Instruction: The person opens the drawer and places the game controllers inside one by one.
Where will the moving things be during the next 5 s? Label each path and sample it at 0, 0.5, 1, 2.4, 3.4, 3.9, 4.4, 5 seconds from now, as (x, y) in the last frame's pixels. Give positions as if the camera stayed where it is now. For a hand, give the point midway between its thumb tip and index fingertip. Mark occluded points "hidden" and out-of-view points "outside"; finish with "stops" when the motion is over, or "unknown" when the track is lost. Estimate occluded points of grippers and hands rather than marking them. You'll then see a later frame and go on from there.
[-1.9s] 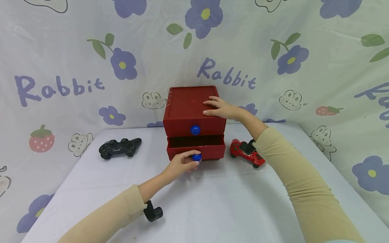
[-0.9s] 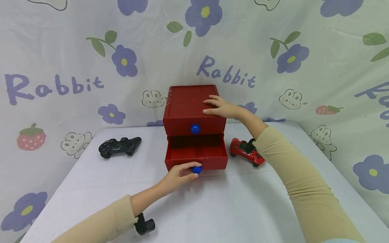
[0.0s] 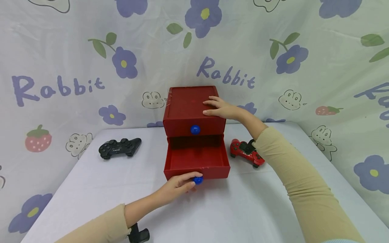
red drawer with blue knob: (197, 161) (198, 165) (198, 167) stops
left hand: (192, 181) (193, 188) (194, 192) (192, 199) (176, 189) (155, 166) (134, 133) (122, 106)

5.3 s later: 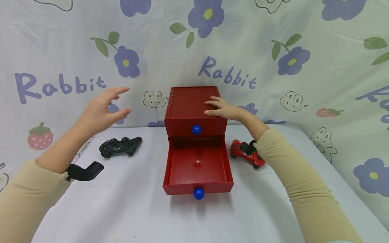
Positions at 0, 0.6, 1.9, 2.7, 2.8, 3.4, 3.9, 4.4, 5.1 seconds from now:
black game controller: (120, 146) (120, 146) (120, 146) (122, 144) (123, 145) (123, 147) (126, 150) (128, 150) (127, 145)
left hand: (122, 100) (115, 102) (112, 133) (117, 142) (117, 143) (117, 151) (118, 155) (120, 155) (118, 150)

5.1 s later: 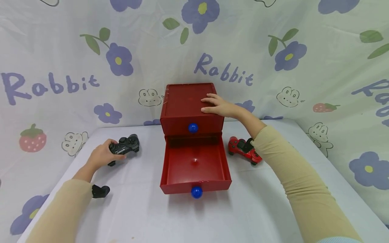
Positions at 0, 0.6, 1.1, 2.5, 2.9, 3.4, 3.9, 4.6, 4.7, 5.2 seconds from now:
black game controller: (121, 147) (117, 138) (111, 133) (133, 129) (134, 130) (133, 135) (142, 141) (169, 147) (173, 148) (186, 146)
left hand: (114, 151) (109, 142) (103, 137) (124, 134) (125, 135) (125, 141) (134, 146) (161, 152) (164, 152) (178, 151)

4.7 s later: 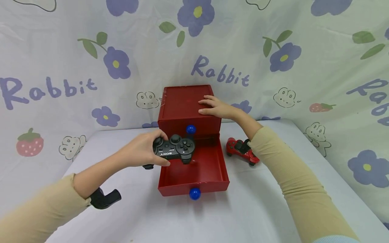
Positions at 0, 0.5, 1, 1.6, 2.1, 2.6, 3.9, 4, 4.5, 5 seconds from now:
black game controller: (169, 149) (182, 147) (193, 152) (194, 156) (194, 157) (195, 159) (188, 159) stops
left hand: (161, 154) (175, 152) (186, 157) (187, 160) (187, 161) (187, 163) (184, 171) (186, 181) (189, 208) (193, 201)

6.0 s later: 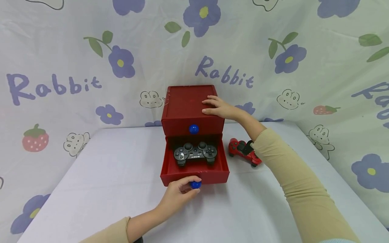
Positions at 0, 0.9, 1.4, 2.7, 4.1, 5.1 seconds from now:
red drawer with blue knob: (195, 164) (194, 158) (195, 157) (195, 152) (195, 148) (194, 144)
left hand: (194, 186) (194, 173) (194, 174) (193, 165) (194, 156) (193, 150)

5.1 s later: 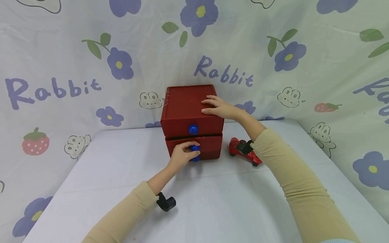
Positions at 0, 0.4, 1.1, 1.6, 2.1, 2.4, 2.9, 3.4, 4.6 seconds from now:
left hand: (193, 150) (192, 147) (192, 146) (188, 148) (181, 127) (174, 107) (175, 102) unknown

